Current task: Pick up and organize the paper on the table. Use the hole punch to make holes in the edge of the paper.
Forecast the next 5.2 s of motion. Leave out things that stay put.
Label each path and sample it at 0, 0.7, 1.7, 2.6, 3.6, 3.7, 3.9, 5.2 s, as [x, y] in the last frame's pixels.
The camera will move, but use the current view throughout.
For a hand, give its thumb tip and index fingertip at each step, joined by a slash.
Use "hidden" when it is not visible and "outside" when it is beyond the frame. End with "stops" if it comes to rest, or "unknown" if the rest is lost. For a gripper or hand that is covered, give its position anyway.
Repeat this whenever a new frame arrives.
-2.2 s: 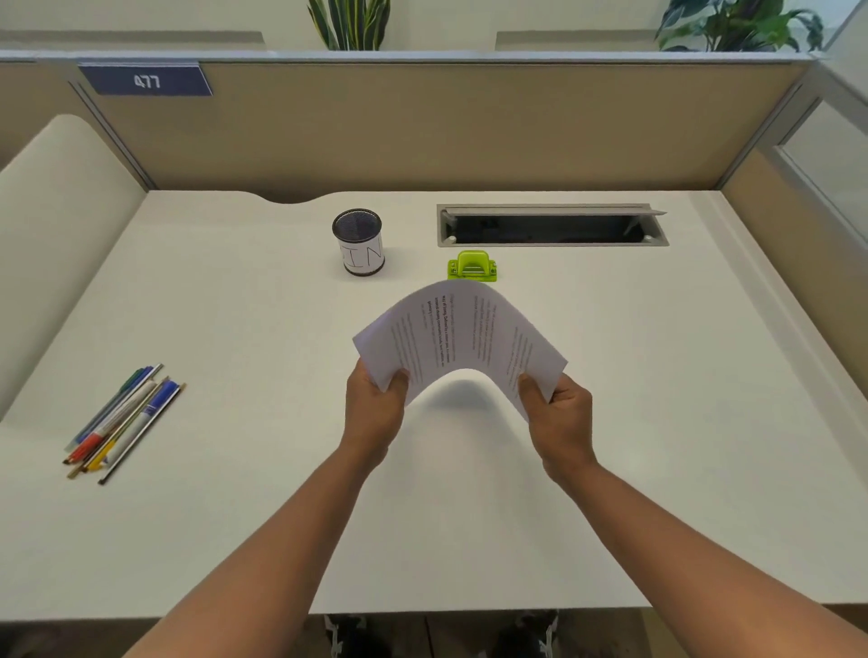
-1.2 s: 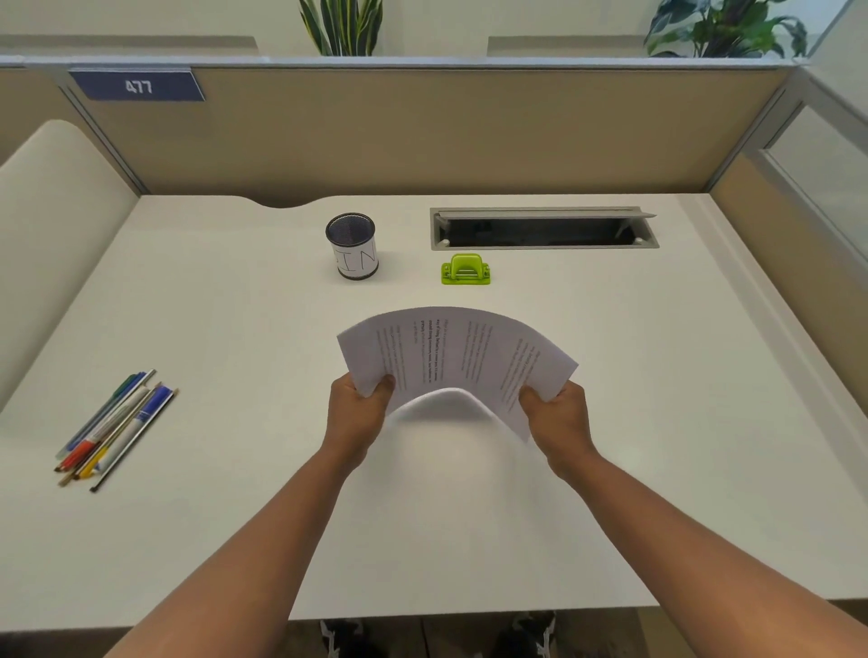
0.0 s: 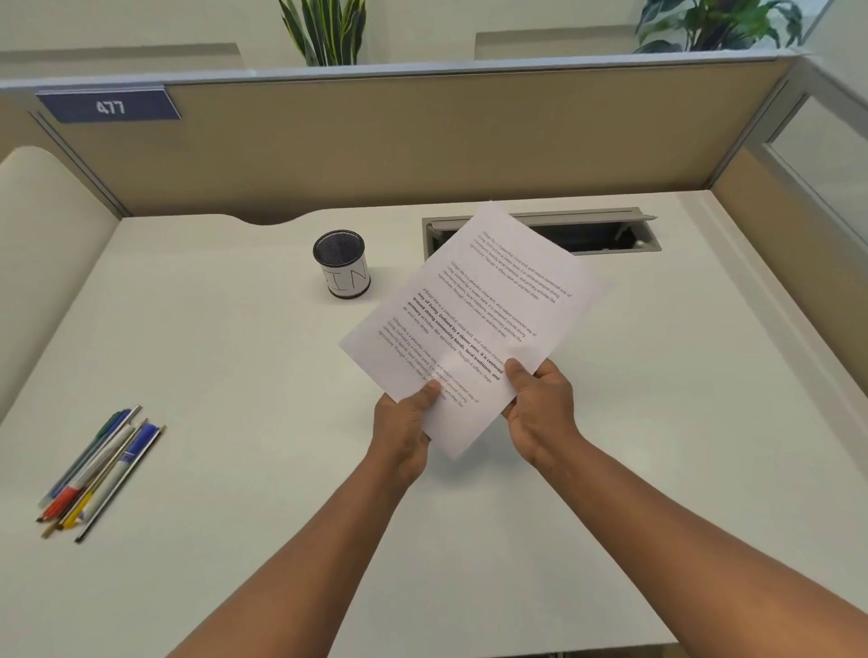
printed white paper sheets: [471, 323] [542, 337] [530, 341] [513, 423] [492, 423] stops
green hole punch: [462, 283] [462, 283] [456, 288] [424, 419] [421, 425] stops
left hand: [441, 386]/[425, 364] [450, 314]/[442, 299] [450, 276]/[444, 286] [412, 411]/[396, 421] [411, 412]/[404, 424] [411, 412]/[404, 424] [411, 411]/[404, 424] [422, 418]/[398, 414]
right hand: [509, 363]/[507, 349] [577, 363]/[574, 350] [571, 360]/[564, 349] [560, 428]/[548, 417] [536, 423]/[526, 412] stops

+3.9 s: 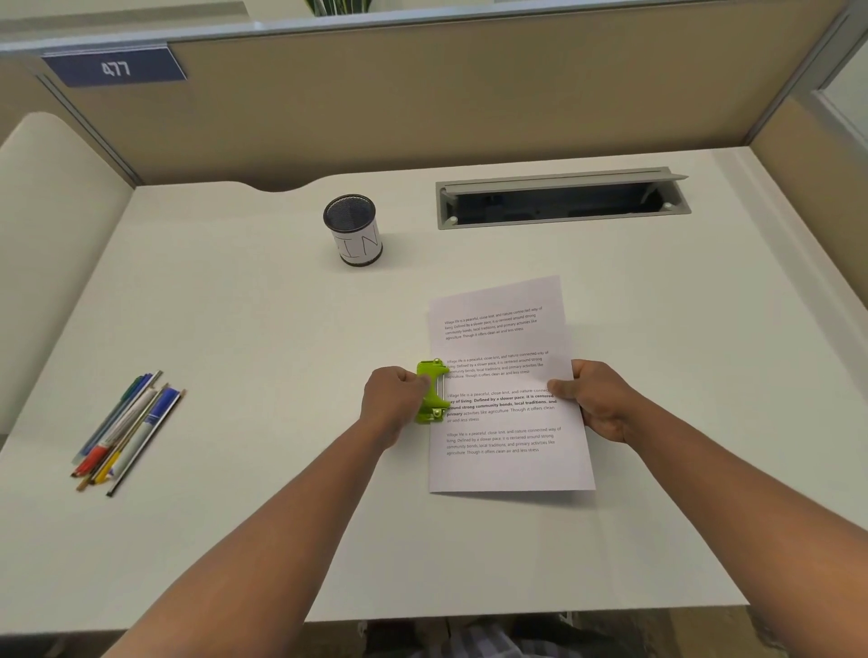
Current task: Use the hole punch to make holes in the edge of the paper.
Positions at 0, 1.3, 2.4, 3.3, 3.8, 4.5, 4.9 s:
printed white paper sheets: [505, 388] [505, 390] [589, 382] [756, 337] [770, 336] [731, 297] [737, 325]
green hole punch: [431, 391] [431, 390] hidden [449, 384] stops
left hand: [422, 378]/[415, 390] [434, 385]/[410, 380] [492, 357]/[458, 324] [681, 329]/[715, 323] [680, 325]/[704, 323] [671, 344]/[676, 327] [628, 299]/[569, 265]
right hand: [550, 389]/[540, 378] [549, 389]/[541, 380] [644, 395]/[635, 381] [796, 387]/[799, 370] [798, 393]/[805, 376] [768, 392]/[785, 365] [806, 397]/[812, 373]

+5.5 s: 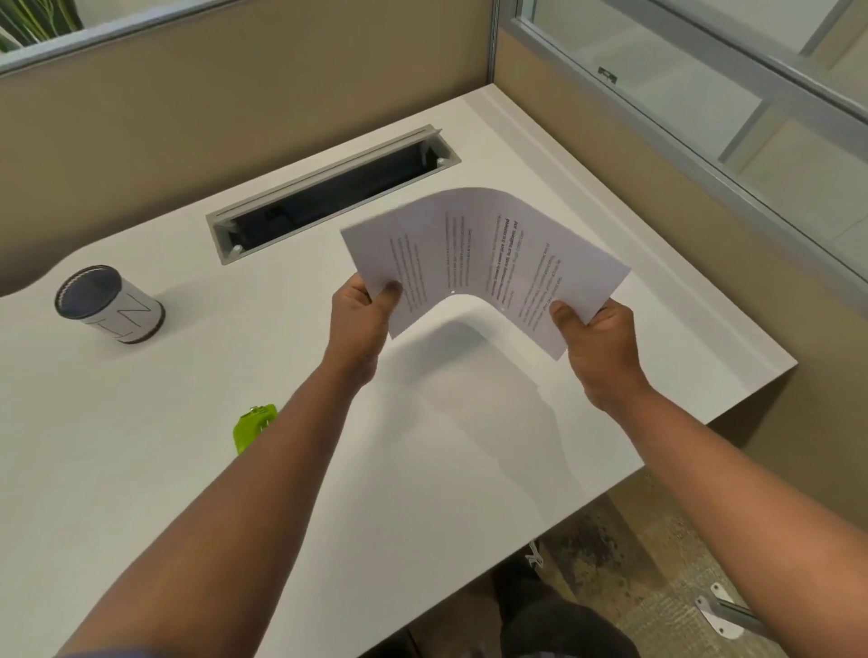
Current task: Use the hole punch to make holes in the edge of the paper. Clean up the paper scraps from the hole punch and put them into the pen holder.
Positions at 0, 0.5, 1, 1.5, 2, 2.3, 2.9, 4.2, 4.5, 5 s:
printed white paper sheets: [483, 252] [474, 273] [476, 273] [455, 280] [499, 286] [551, 273] [546, 291] [539, 294] stops
green hole punch: [254, 427] [254, 427] [254, 427] [254, 427] [254, 427] [254, 427] [254, 427] [254, 427] [253, 445] [257, 442]
left hand: [397, 287]/[401, 272] [400, 315]/[411, 301] [394, 300]/[397, 288] [385, 249]/[403, 249] [431, 237]/[391, 190] [485, 302]/[450, 290] [499, 311]/[467, 266] [257, 397]/[245, 378] [255, 425]/[230, 423] [264, 435]/[230, 427]
right hand: [555, 303]/[554, 288] [535, 326]/[533, 307] [535, 330]/[535, 314] [542, 277]/[575, 218] [561, 277]/[554, 281] [605, 275]/[599, 276] [597, 277]/[594, 276] [312, 436]/[304, 367] [277, 478]/[264, 396] [278, 478]/[266, 401]

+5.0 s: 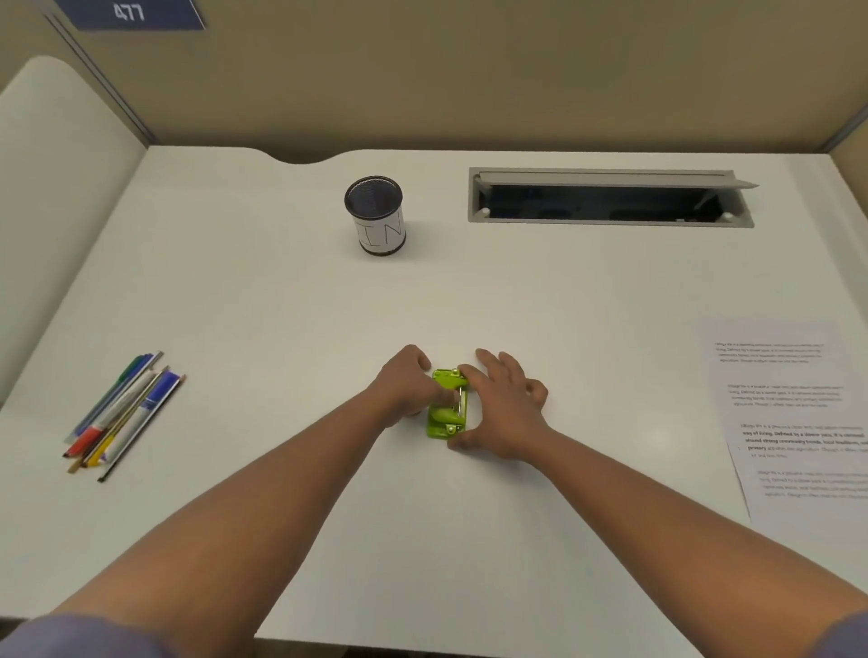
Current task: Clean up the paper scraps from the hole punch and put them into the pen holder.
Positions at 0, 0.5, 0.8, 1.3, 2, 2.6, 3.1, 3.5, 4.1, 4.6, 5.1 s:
green hole punch: [446, 403] [447, 403] [439, 394] [359, 390] stops
left hand: [454, 400]/[424, 373] [456, 397]/[429, 388] [443, 389]/[417, 380] [361, 385]/[345, 374] [338, 360]/[326, 362] [308, 362]/[314, 345] stops
right hand: [449, 445]/[462, 368] [449, 446]/[462, 366] [450, 456]/[472, 355] [450, 459]/[473, 355] [450, 456]/[465, 363] [460, 380]/[457, 369] [474, 376]/[465, 383] [467, 347]/[453, 351] [383, 182]/[376, 193] [388, 185]/[374, 185] [415, 283]/[407, 279]

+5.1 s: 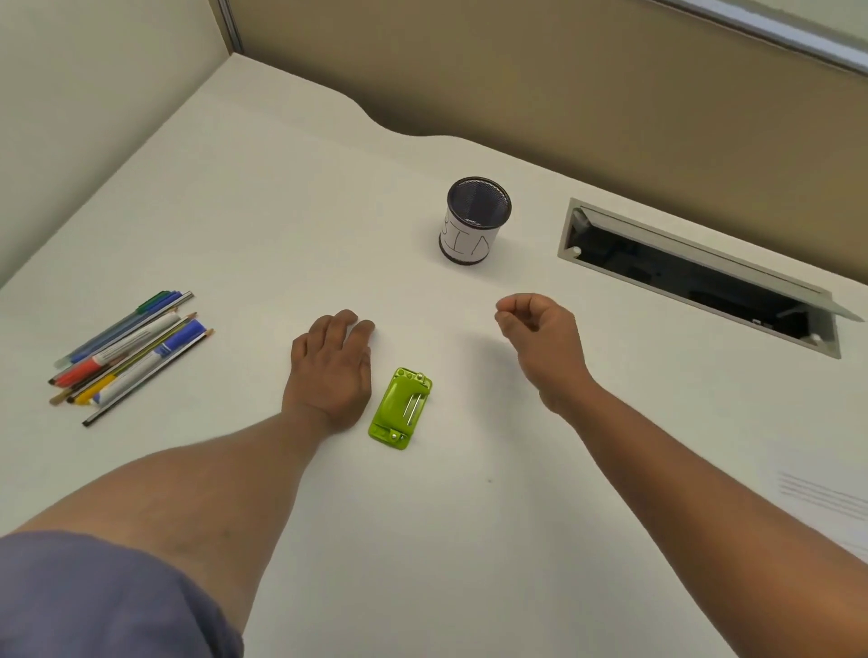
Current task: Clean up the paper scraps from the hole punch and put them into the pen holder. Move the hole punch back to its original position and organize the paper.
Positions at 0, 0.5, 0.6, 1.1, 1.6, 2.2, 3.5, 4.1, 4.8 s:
left hand: [358, 353]/[363, 332] [358, 353]/[363, 330] [358, 353]/[363, 330] [357, 353]/[363, 329] [358, 353]/[362, 329] [358, 355]/[362, 330] [357, 354]/[361, 331] [357, 355]/[362, 330] [413, 441]/[389, 411]
right hand: [505, 314]/[499, 308] [506, 473]/[509, 475] [498, 484]/[508, 483] [511, 484]/[497, 484] [521, 446]/[511, 451] [531, 215]/[510, 208] [490, 204]/[482, 200] [464, 310]/[451, 300] [419, 405]/[408, 371]

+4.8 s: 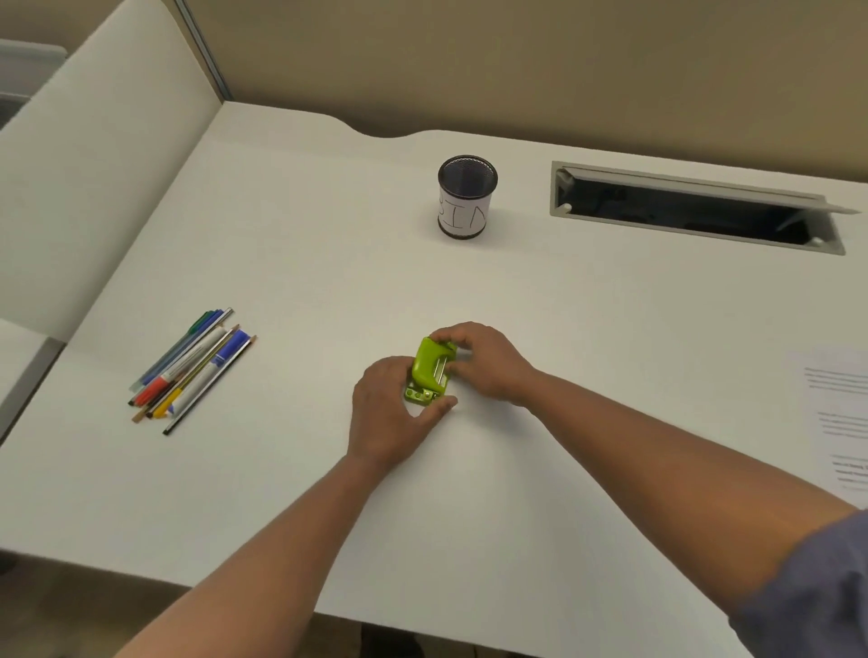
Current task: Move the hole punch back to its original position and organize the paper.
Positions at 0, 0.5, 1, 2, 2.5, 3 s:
printed white paper sheets: [835, 427] [835, 427] [835, 427] [835, 427] [835, 427] outside
green hole punch: [430, 370] [519, 328] [603, 250] stops
left hand: [450, 395]/[424, 374] [516, 354]/[520, 320] [586, 261]/[593, 224] [591, 275]/[582, 220] [746, 429]/[749, 383] [861, 520]/[845, 464]
right hand: [450, 367]/[434, 340] [545, 341]/[540, 315] [614, 261]/[620, 247] [620, 267]/[646, 249] [794, 392]/[807, 375] outside

